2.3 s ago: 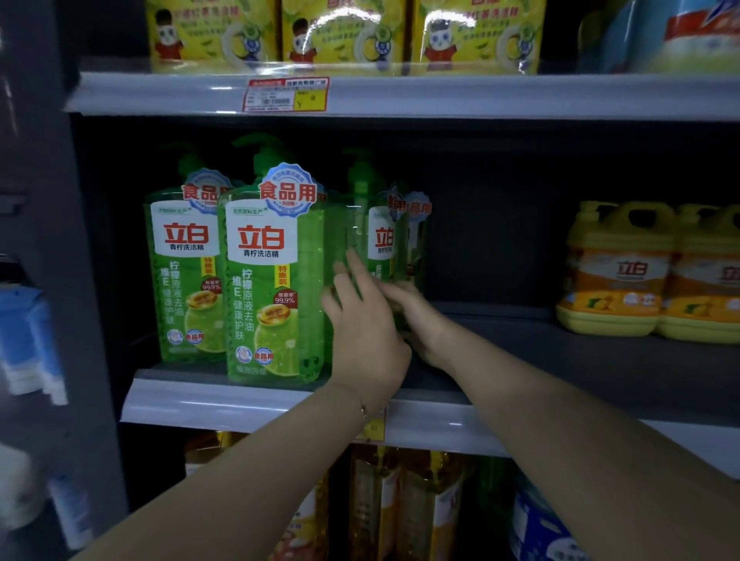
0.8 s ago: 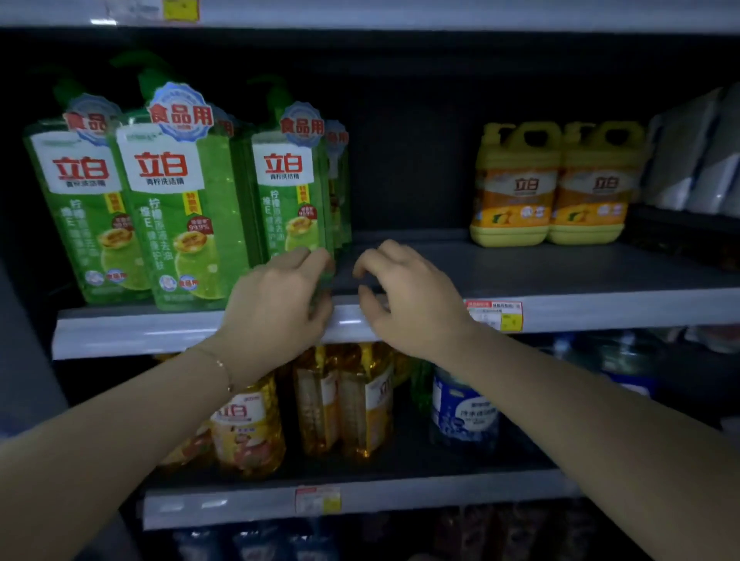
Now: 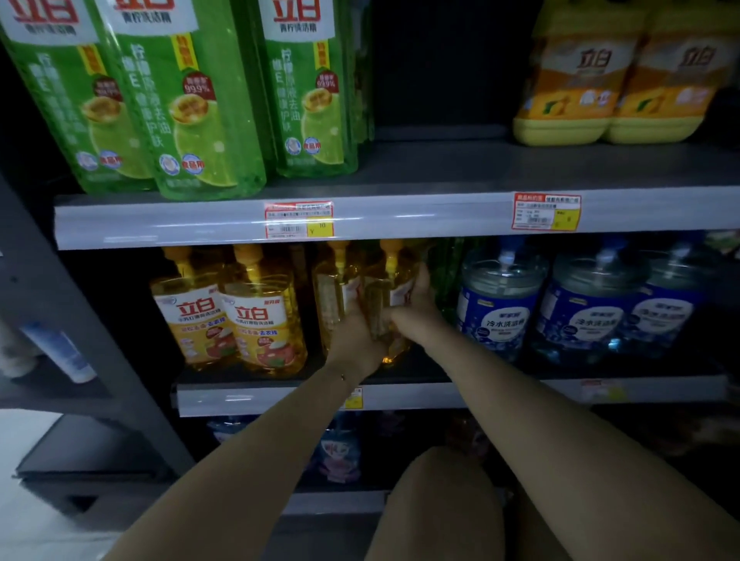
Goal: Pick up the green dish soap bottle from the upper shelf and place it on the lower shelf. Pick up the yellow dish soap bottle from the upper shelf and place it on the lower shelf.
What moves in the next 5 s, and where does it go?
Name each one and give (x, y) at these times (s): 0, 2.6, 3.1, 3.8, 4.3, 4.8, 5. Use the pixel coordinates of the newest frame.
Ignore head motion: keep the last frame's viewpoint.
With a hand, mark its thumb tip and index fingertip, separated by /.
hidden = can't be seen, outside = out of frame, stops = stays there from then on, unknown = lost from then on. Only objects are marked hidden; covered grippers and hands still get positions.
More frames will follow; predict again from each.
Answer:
yellow dish soap jug with orange label: hidden hidden hidden (426, 293) (414, 322) (487, 265) (564, 163)
amber pump dish soap bottle: (391, 303) (353, 308) stops

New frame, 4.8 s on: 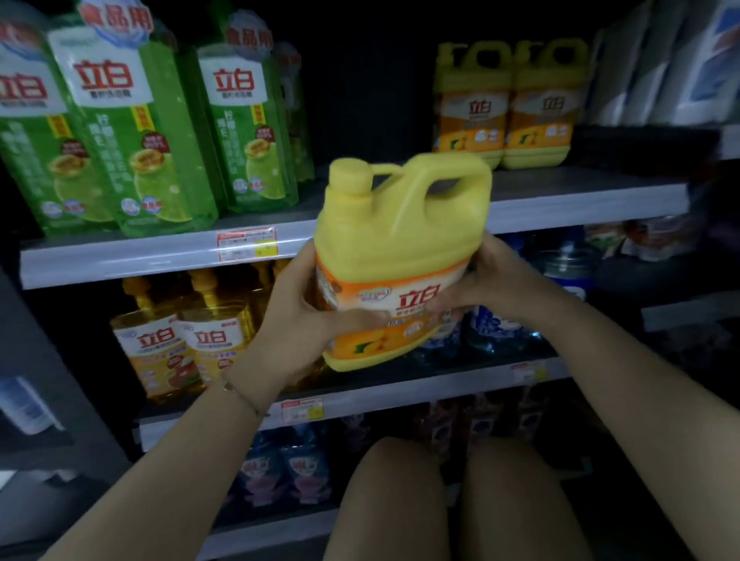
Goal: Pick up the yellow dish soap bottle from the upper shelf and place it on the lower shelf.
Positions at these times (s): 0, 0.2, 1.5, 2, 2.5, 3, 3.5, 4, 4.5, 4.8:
yellow dish soap jug with orange label: (397, 264) (439, 176) (467, 108) stops
green pump dish soap bottle: (392, 273) (392, 273) (392, 273) (392, 273) (392, 273) (392, 273) (395, 267) (383, 278) stops
left hand: (381, 321)/(357, 248) (425, 236)/(396, 164) (468, 123)/(431, 114) (427, 188)/(433, 164) (359, 349)/(362, 325) (368, 320)/(358, 304) (398, 305)/(398, 294) (375, 322)/(367, 290) (391, 302)/(364, 286) (390, 309)/(351, 287)
right hand: (429, 309)/(422, 239) (476, 218)/(474, 162) (456, 166)/(476, 130) (452, 168)/(451, 159) (362, 330)/(364, 324) (373, 324)/(373, 313) (378, 317)/(380, 310) (379, 309)/(382, 308) (387, 313)/(389, 310) (388, 313)/(388, 310)

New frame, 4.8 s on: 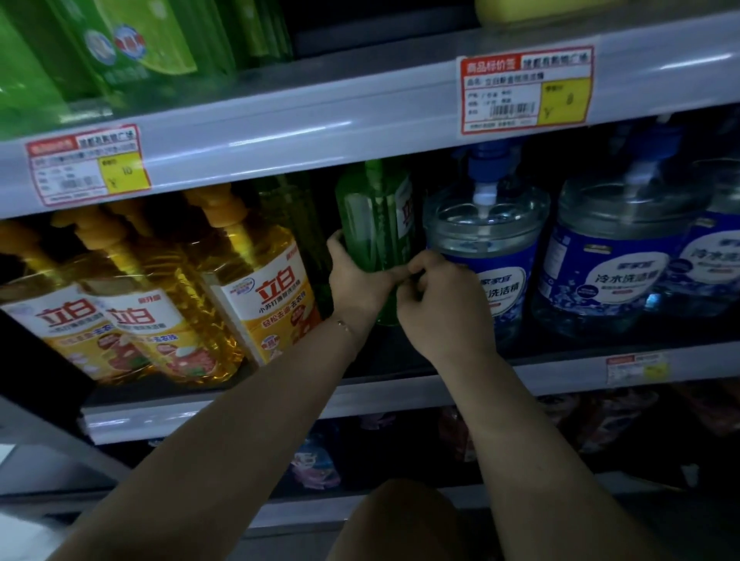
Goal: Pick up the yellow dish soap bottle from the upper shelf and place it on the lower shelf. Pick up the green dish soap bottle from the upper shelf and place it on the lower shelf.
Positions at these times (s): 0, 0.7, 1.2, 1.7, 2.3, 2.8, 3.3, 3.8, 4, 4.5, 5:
green pump dish soap bottle: (377, 226) (376, 306) (279, 269) hidden outside outside outside outside outside outside outside
left hand: (412, 265)/(355, 232) (382, 372)/(357, 293) (299, 400)/(290, 232) unknown
right hand: (405, 278)/(406, 272) (385, 373)/(376, 318) (341, 382)/(341, 261) unknown

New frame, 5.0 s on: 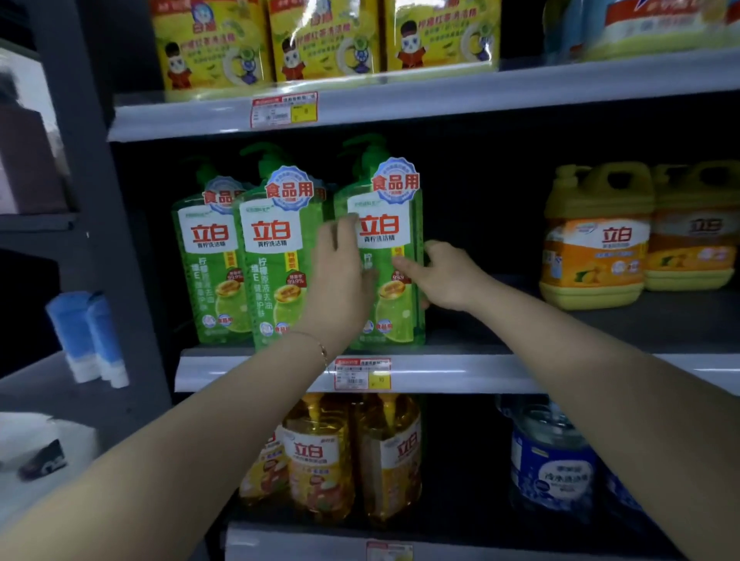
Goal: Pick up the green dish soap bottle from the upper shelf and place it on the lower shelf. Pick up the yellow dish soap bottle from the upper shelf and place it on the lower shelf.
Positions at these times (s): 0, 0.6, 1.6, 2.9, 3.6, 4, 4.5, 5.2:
green pump dish soap bottle: hidden hidden (412, 402) (404, 430) (379, 415) (434, 312) (471, 255) (461, 248)
left hand: (370, 270)/(358, 218) (346, 404)/(348, 385) (445, 463)/(439, 447) (416, 504)/(386, 446) (393, 530)/(375, 450) (453, 413)/(412, 321) (497, 292)/(461, 247) (485, 270)/(433, 239)
right hand: (393, 255)/(397, 260) (362, 406)/(371, 397) (432, 454)/(421, 436) (407, 480)/(412, 417) (384, 520)/(391, 411) (449, 381)/(467, 280) (492, 271)/(508, 186) (469, 251)/(496, 236)

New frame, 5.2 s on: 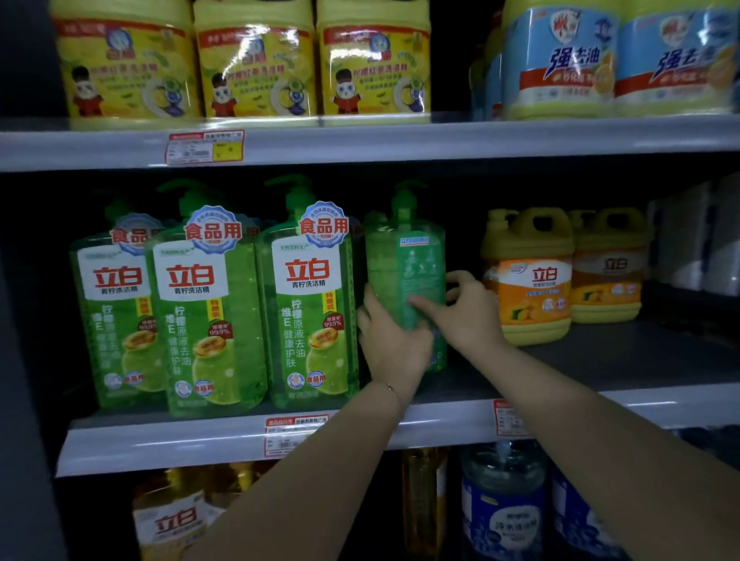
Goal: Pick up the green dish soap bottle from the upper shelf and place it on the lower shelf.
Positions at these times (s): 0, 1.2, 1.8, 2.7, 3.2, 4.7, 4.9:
green pump dish soap bottle: (407, 283) (379, 284) (383, 327) stops
amber pump dish soap bottle: (424, 500) (424, 500) (424, 500) (422, 477) (376, 517) (398, 523) (398, 521)
amber pump dish soap bottle: (314, 498) (314, 498) (314, 498) (314, 498) (314, 498) (312, 539) (315, 532)
left hand: (426, 312)/(373, 280) (427, 362)/(384, 313) (425, 377)/(425, 365) (410, 490)/(405, 488) outside/(332, 538) outside/(289, 519) (348, 550)/(292, 514)
right hand: (410, 293)/(435, 277) (387, 317)/(410, 289) (453, 381)/(448, 367) (413, 526)/(407, 501) (368, 558)/(398, 472) (382, 558)/(408, 484) (383, 557)/(409, 487)

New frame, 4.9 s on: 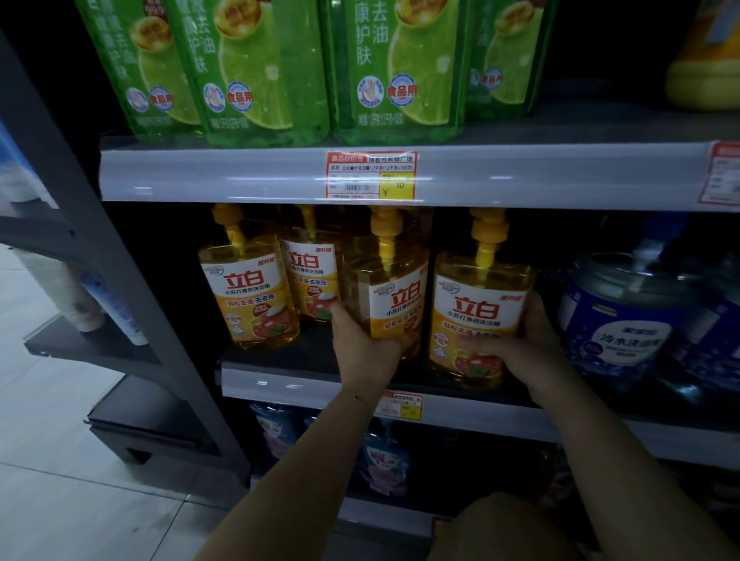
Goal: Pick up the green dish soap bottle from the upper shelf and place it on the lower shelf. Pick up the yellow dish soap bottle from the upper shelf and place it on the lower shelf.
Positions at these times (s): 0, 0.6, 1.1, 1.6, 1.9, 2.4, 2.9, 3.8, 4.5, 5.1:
amber pump dish soap bottle: (478, 316) (475, 319) (430, 310) (424, 312) (402, 307) (382, 305) (369, 305) (376, 304) stops
amber pump dish soap bottle: (388, 295) (420, 270) (398, 244) (398, 244) (398, 244) (398, 244) (398, 244) hidden hidden hidden
amber pump dish soap bottle: (250, 291) (250, 291) (247, 281) (259, 297) (301, 299) (299, 298) (290, 296) stops
clear pump bottle with blue label: (624, 318) (624, 318) (624, 318) (624, 318) (624, 318) (624, 318) (624, 318) (596, 292) (549, 268) (554, 271)
left hand: (416, 335)/(359, 296) (424, 309)/(384, 275) (300, 310)/(235, 294) (291, 308)/(238, 293) (329, 321)/(283, 292) (330, 324)/(287, 289) (319, 321)/(259, 286) (619, 328)/(548, 291) (571, 311)/(516, 270) (569, 319)/(520, 270)
right hand: (456, 344)/(495, 288) (459, 347)/(489, 288) (416, 331)/(461, 272) (410, 337)/(447, 288) (389, 341)/(464, 271) (366, 340)/(408, 281) (361, 344)/(396, 298) (604, 327)/(652, 289) (589, 310)/(634, 295) (599, 290)/(651, 295)

